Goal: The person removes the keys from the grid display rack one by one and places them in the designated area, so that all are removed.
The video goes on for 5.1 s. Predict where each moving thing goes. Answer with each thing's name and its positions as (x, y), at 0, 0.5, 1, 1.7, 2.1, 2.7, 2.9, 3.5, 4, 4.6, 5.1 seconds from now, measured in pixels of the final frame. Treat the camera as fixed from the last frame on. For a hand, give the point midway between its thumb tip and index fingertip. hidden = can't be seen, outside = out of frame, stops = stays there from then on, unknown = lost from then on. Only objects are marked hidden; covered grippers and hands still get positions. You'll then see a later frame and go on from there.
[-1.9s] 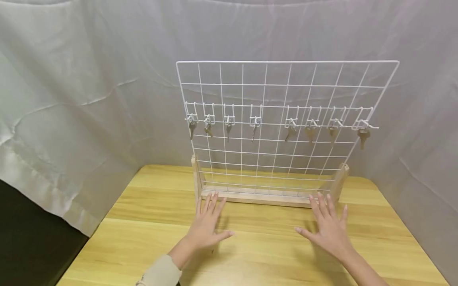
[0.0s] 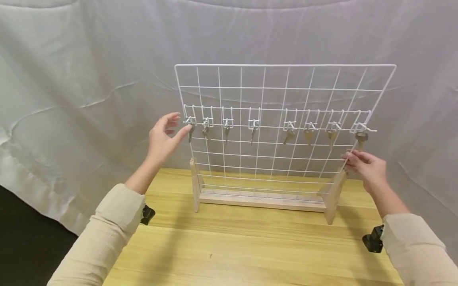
silver key with ring: (191, 130) (191, 130) (191, 130) (191, 130) (189, 130) (188, 133) (188, 135) (188, 133) (189, 137) (193, 159) (196, 178)
left hand: (186, 121) (190, 124) (190, 124) (192, 126) (192, 127) (189, 133) (189, 134) (187, 129) (189, 132) (192, 153) (196, 173)

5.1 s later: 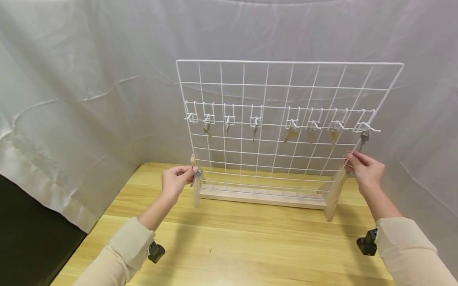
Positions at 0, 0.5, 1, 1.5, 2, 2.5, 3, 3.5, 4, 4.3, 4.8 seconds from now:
silver key with ring: (197, 175) (198, 194) (198, 212) (198, 230) stops
left hand: (197, 170) (199, 188) (199, 208) (199, 223) (197, 227) (197, 228) (197, 228) (197, 229) (196, 230) (197, 229) (196, 221)

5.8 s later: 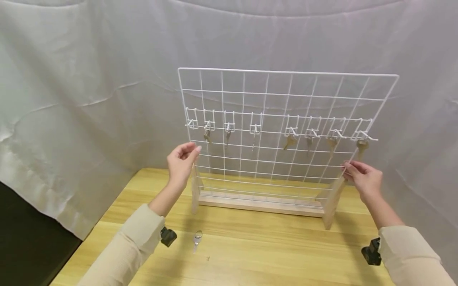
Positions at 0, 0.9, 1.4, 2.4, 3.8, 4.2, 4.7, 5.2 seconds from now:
silver key with ring: (207, 136) (209, 137) (205, 140) (205, 141) (210, 191) (211, 211) (210, 230) (210, 244)
left hand: (199, 146) (210, 130) (206, 134) (206, 134) (211, 186) (212, 205) (212, 226) (212, 238)

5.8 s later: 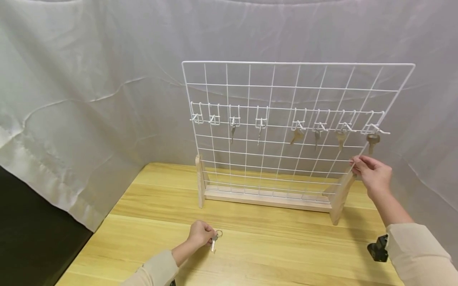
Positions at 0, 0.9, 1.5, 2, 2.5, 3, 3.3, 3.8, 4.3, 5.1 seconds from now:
left hand: (217, 235) (217, 238) (217, 237) (216, 237) (214, 236) (212, 208) (214, 196) (221, 173) (221, 146) (235, 130)

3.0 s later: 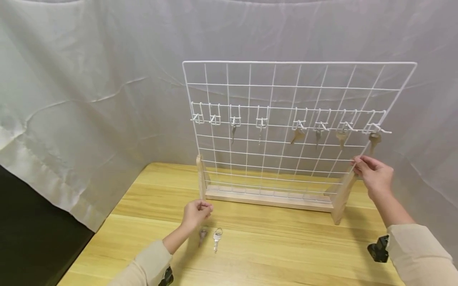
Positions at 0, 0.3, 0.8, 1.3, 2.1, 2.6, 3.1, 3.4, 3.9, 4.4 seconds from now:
left hand: (213, 208) (215, 196) (222, 173) (222, 145) (235, 130) (237, 127) (236, 125) (237, 125) (233, 126) (231, 126)

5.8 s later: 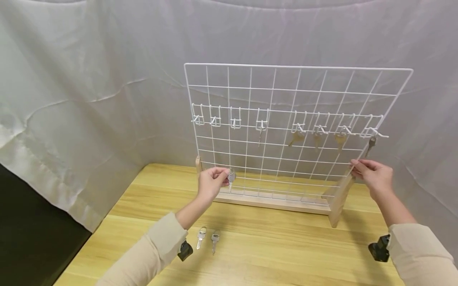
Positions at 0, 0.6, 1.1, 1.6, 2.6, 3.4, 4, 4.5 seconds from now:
silver key with ring: (231, 178) (231, 207) (231, 222) (230, 237) (230, 242) stops
left hand: (230, 171) (231, 200) (231, 215) (230, 228) (230, 235) (231, 236) (232, 225) (236, 194)

